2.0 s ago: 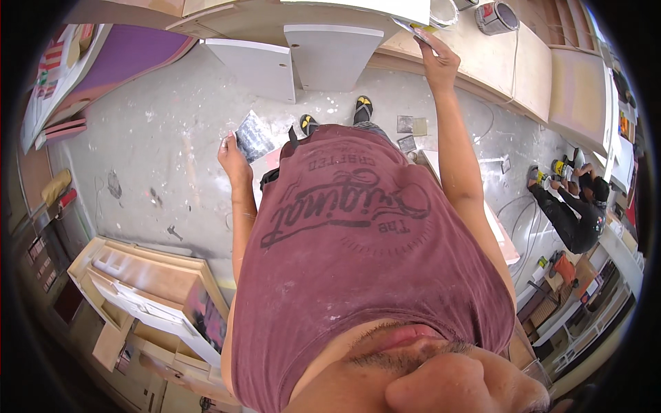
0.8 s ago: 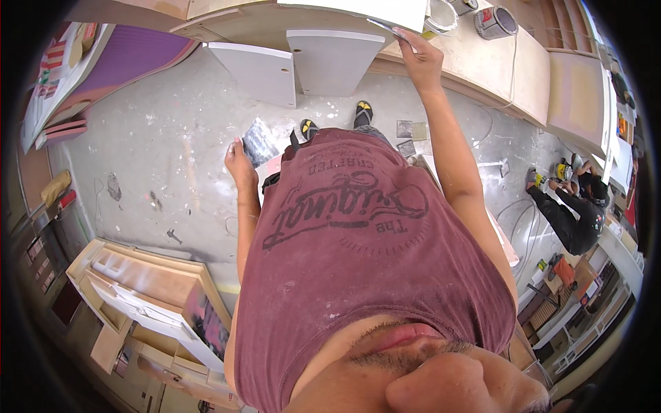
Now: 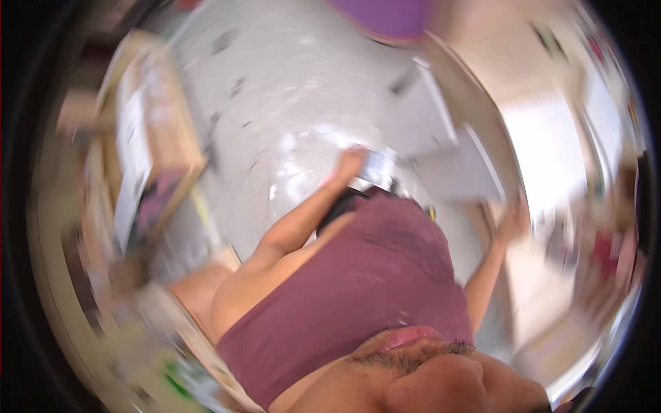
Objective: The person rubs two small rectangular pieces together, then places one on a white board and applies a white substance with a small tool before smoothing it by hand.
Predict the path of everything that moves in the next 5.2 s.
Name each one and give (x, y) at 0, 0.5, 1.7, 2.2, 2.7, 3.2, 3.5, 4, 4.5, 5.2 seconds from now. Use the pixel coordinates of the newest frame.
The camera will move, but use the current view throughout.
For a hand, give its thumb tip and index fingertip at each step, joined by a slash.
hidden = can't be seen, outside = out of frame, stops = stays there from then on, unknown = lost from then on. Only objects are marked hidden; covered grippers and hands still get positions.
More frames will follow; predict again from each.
metal scraper blade with white putty blotches: (377, 167) (377, 159) (448, 158) (448, 159) (468, 194) (494, 207) (517, 220) (463, 330) (461, 329) (467, 328)
dark streaked metal scraper blade: (503, 171) (488, 146) (486, 158) (482, 182) (491, 229) (500, 240) (527, 292) (533, 304) stops
left hand: (364, 154)/(362, 152) (360, 146)/(363, 152) (443, 152)/(443, 136) (450, 155)/(459, 141) (473, 192)/(484, 184) (501, 206)/(512, 195) (521, 221)/(526, 211) (472, 331)/(478, 325) (459, 330)/(469, 325) (460, 328)/(471, 325)
right hand: (514, 199)/(519, 191) (490, 150)/(497, 147) (478, 162)/(467, 155) (473, 194)/(481, 178) (477, 239)/(493, 229) (495, 248)/(507, 237) (520, 287)/(515, 281) (522, 320)/(513, 294) (519, 327)/(509, 301) (514, 323)/(507, 300)

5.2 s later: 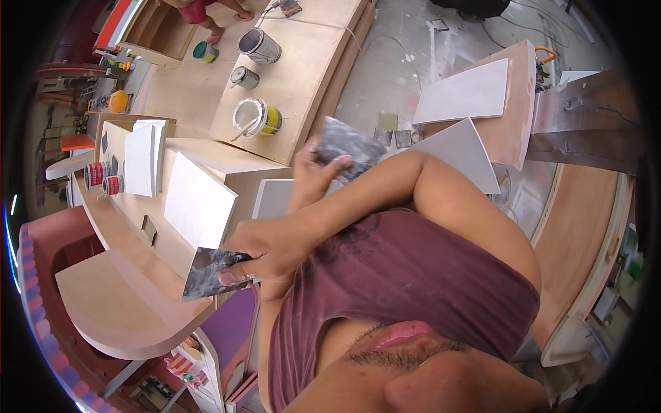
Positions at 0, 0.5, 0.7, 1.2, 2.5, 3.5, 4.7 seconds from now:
metal scraper blade with white putty blotches: (349, 149) (337, 145) (345, 151) (336, 140) (258, 181) (282, 192) (259, 203)
dark streaked metal scraper blade: (215, 273) (214, 269) (220, 280) (214, 270) (291, 181) (296, 182) (284, 172)
left hand: (354, 161)/(344, 147) (345, 157)/(333, 143) (348, 159)/(336, 146) (338, 150)/(323, 137) (232, 205)/(262, 169) (297, 207)/(299, 197) (259, 214)/(261, 192)
right hand: (228, 283)/(239, 274) (226, 278)/(239, 269) (230, 288)/(240, 280) (226, 274)/(240, 266) (273, 174)/(280, 161) (275, 177)/(287, 162) (262, 163)/(274, 149)

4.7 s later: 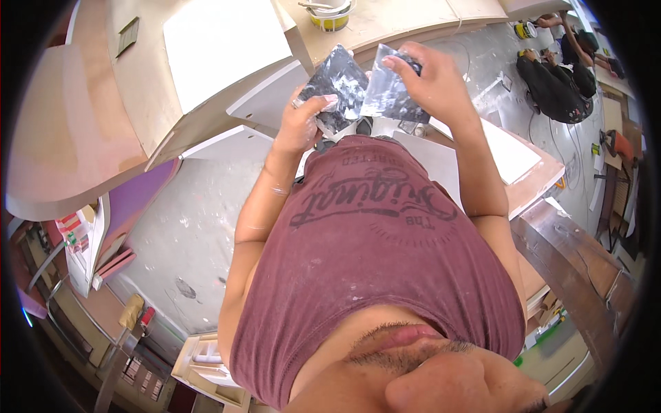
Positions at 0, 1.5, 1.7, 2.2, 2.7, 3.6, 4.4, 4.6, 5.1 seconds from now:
metal scraper blade with white putty blotches: (335, 87) (326, 77) (310, 80) (242, 124) (238, 165) (257, 73) outside outside outside
dark streaked metal scraper blade: (395, 86) (421, 67) (443, 68) (395, 9) (329, 6) outside outside outside outside
left hand: (329, 98)/(343, 78) (318, 70)/(310, 65) (283, 76)/(281, 74) (211, 126)/(215, 122) (209, 173)/(215, 172) (237, 82)/(232, 87) outside outside outside
right hand: (390, 60)/(400, 59) (425, 62)/(435, 47) (453, 69)/(455, 57) (410, 5)/(408, 3) outside outside outside outside outside

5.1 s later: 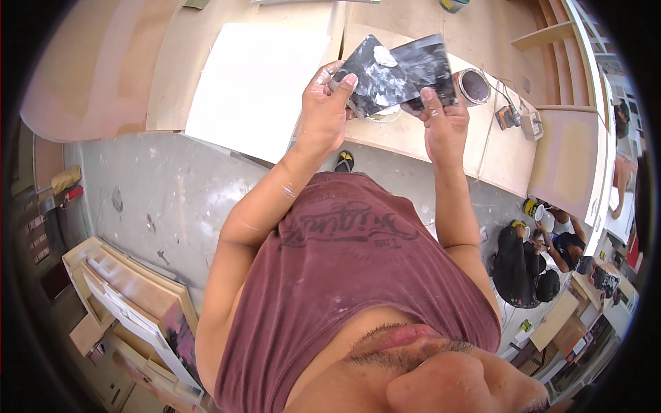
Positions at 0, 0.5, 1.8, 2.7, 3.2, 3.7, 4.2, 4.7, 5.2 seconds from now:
metal scraper blade with white putty blotches: (374, 76) (281, 139) (225, 178) (225, 184) (222, 224) (219, 215) (225, 209) (219, 189) (211, 177)
dark streaked metal scraper blade: (424, 70) (405, 60) (358, 64) (323, 26) (235, 96) (329, 13) (321, 12) (258, 73) (227, 158)
left hand: (354, 77)/(348, 64) (258, 134)/(260, 124) (215, 175)/(219, 172) (215, 183)/(221, 178) (215, 220)/(219, 218) (211, 212)/(216, 209) (214, 211)/(218, 202) (217, 201)/(209, 197) (212, 192)/(210, 181)
right hand: (429, 90)/(428, 74) (418, 62)/(416, 56) (365, 63)/(363, 55) (322, 18)/(334, 12) (227, 88)/(234, 69) (326, 4)/outside (316, 12)/(332, 1) (258, 71)/(259, 64) (223, 158)/(222, 138)

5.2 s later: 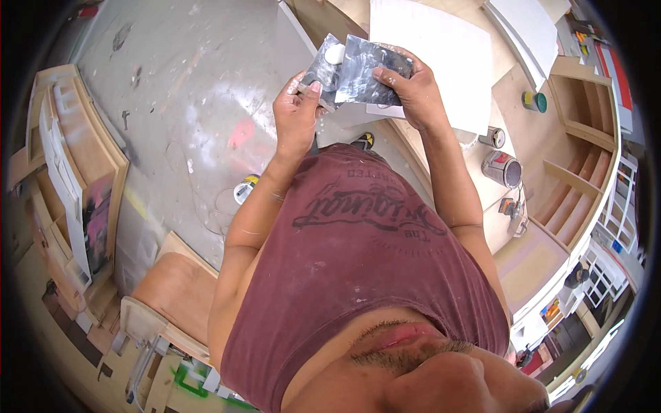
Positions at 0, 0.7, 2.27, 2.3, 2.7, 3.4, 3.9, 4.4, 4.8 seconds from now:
metal scraper blade with white putty blotches: (326, 70) (352, 120) (355, 114) (356, 113) (354, 112) (344, 96) (344, 88) stops
dark streaked metal scraper blade: (371, 72) (415, 13) hidden hidden (395, 18) (420, 56) hidden hidden hidden
left hand: (317, 85)/(316, 73) (332, 103)/(341, 102) (336, 105)/(350, 102) (338, 105)/(352, 102) (338, 101)/(356, 99) (330, 83)/(348, 81) (329, 76)/(346, 73) stops
right hand: (376, 70)/(378, 52) (432, 14)/outside (412, 5)/outside (415, 5)/outside (419, 39)/(396, 18) (437, 84)/(415, 46) outside (433, 1)/outside (427, 1)/outside

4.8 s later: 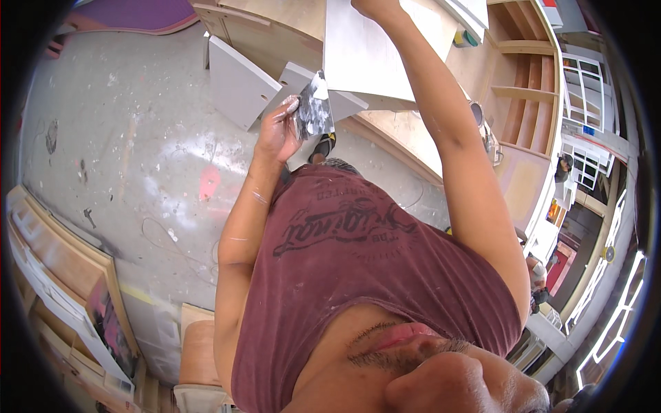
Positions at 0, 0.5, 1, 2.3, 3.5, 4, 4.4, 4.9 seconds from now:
metal scraper blade with white putty blotches: (313, 106) (307, 102) (306, 104) (303, 100) (295, 96) (295, 97) (314, 102) (302, 102)
dark streaked metal scraper blade: hidden (331, 87) hidden hidden (326, 111) (324, 101) (359, 91) (363, 115)
left hand: (294, 100)/(311, 89) (291, 95)/(308, 84) (292, 91)/(308, 84) (289, 90)/(301, 89) (285, 95)/(297, 95) (286, 94)/(296, 93) (287, 107)/(291, 101) (272, 108)/(275, 99)
right hand: outside (359, 103)/(335, 87) outside (410, 7)/outside (349, 124)/(327, 106) (343, 115)/(325, 94) (361, 98)/(360, 84) (376, 101)/(376, 90)

